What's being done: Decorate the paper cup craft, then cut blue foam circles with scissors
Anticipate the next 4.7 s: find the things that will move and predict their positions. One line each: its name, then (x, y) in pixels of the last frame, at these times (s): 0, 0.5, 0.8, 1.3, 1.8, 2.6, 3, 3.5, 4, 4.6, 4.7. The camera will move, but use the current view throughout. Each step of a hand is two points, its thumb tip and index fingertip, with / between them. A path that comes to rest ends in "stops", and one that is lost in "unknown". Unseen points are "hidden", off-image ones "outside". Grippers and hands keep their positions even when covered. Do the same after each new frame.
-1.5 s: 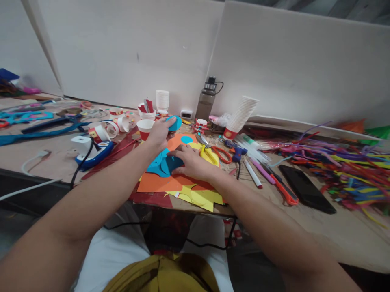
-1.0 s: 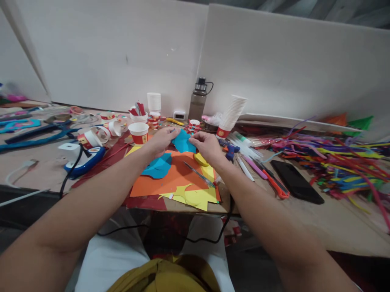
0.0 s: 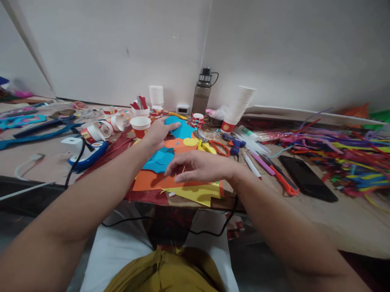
blue foam circle: (172, 123) (173, 123) (173, 121) (178, 127) (177, 122) (195, 126) stops
blue foam scrap: (184, 131) (186, 130) (187, 127) (190, 125) hidden hidden hidden hidden hidden hidden hidden
small yellow foam piece: (192, 189) hidden hidden hidden (198, 124) hidden hidden (204, 119) stops
left hand: (184, 123)/(179, 121) (183, 122)/(178, 121) (182, 119)/(177, 119) (180, 119)/(181, 122) (176, 113)/(182, 119) (189, 122)/(189, 120) (193, 128)/(195, 121) (193, 130)/(195, 122) (191, 127)/(192, 121) (193, 128)/(194, 127) (193, 127)/(193, 130)
right hand: (174, 188)/(166, 186) (177, 168)/(177, 172) (186, 135)/(192, 134) (201, 127)/(198, 127) (211, 125)/(203, 120) (200, 125)/(203, 128) (201, 125)/(205, 128) (201, 125)/(204, 128) (203, 121)/(212, 119) (199, 125)/(203, 128) (199, 125)/(203, 128)

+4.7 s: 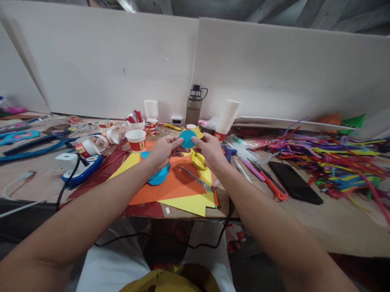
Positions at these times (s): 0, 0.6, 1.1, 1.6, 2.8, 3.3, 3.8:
blue foam circle: (188, 139) (188, 139) (189, 139) (183, 145) (186, 145) (183, 148) (174, 137)
small yellow foam piece: (197, 132) (197, 133) (197, 132) (189, 136) (192, 136) (187, 139) (174, 126)
left hand: (185, 139)/(186, 141) (187, 140)/(186, 143) (186, 139)/(187, 142) (187, 142)/(186, 144) (184, 136)/(184, 144) (187, 146)/(187, 147) (177, 134)/(174, 135)
right hand: (190, 137)/(195, 139) (191, 137)/(195, 139) (190, 137)/(193, 138) (185, 143)/(187, 143) (188, 141)/(193, 144) (183, 144)/(190, 146) (198, 158)/(203, 152)

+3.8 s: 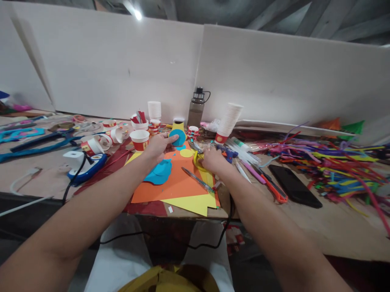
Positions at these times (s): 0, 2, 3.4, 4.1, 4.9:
blue foam circle: (177, 138) (171, 129) (174, 132) stops
small yellow foam piece: (178, 127) (167, 119) (170, 121) (170, 120) (173, 121)
yellow-handled scissors: (199, 158) hidden (193, 149) stops
left hand: (180, 135)/(178, 136) (171, 126)/(168, 128) (175, 128)/(170, 130) (176, 128)/(170, 130) (178, 129)/(173, 129)

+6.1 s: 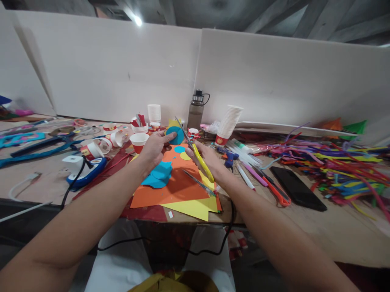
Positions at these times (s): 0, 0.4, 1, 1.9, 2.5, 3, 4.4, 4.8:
blue foam circle: (174, 135) (174, 135) (173, 136) (170, 139) (163, 129) (185, 158) (187, 150) (183, 149)
small yellow foam piece: (174, 124) (173, 123) (173, 124) (175, 128) (164, 118) (193, 150) hidden hidden
yellow-handled scissors: (196, 151) (196, 151) (195, 151) (196, 153) (199, 151) (201, 148) (207, 146) (213, 142)
left hand: (179, 133)/(176, 133) (178, 132)/(175, 134) (178, 134)/(175, 136) (173, 138)/(170, 139) (168, 129)/(165, 130) (187, 159)/(184, 158) (191, 150)/(189, 153) (187, 146)/(185, 150)
right hand: (184, 151)/(191, 154) (185, 151)/(192, 155) (186, 151)/(195, 156) (184, 154)/(194, 159) (188, 151)/(193, 151) (189, 157)/(191, 145) (192, 145)/(199, 141) (201, 140)/(203, 139)

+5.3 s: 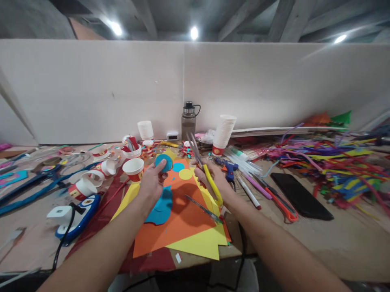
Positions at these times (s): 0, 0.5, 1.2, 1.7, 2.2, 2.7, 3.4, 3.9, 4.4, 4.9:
blue foam circle: (163, 163) (158, 159) (159, 156) (177, 159) (177, 160) stops
small yellow foam piece: (171, 155) (164, 149) (164, 146) (180, 149) (179, 149) stops
yellow-handled scissors: (205, 169) (194, 179) (193, 179) (199, 173) stops
left hand: (167, 160)/(163, 161) (161, 155)/(156, 159) (162, 152)/(158, 156) (180, 155)/(176, 156) (179, 156)/(177, 158) (178, 156)/(176, 158) stops
right hand: (194, 171)/(192, 165) (184, 184)/(187, 183) (184, 184)/(185, 183) (188, 176)/(190, 177) (187, 177)/(191, 178) (187, 176)/(192, 178) (187, 176)/(191, 178) (187, 177)/(193, 180) (186, 176)/(190, 178) (186, 177)/(194, 180)

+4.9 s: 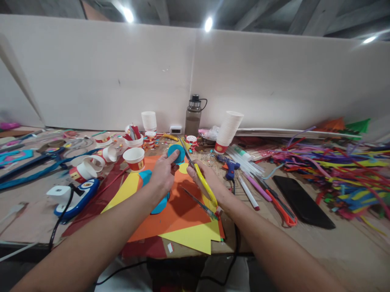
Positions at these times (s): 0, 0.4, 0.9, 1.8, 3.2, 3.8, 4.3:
small yellow foam piece: (182, 144) (182, 145) (183, 146) (184, 148) (186, 151) (184, 153) (185, 157)
left hand: (181, 150)/(176, 153) (180, 150)/(177, 152) (181, 151)/(178, 153) (179, 153)/(177, 154) (181, 156)/(178, 156) (178, 155)/(177, 155) (178, 158)/(177, 158)

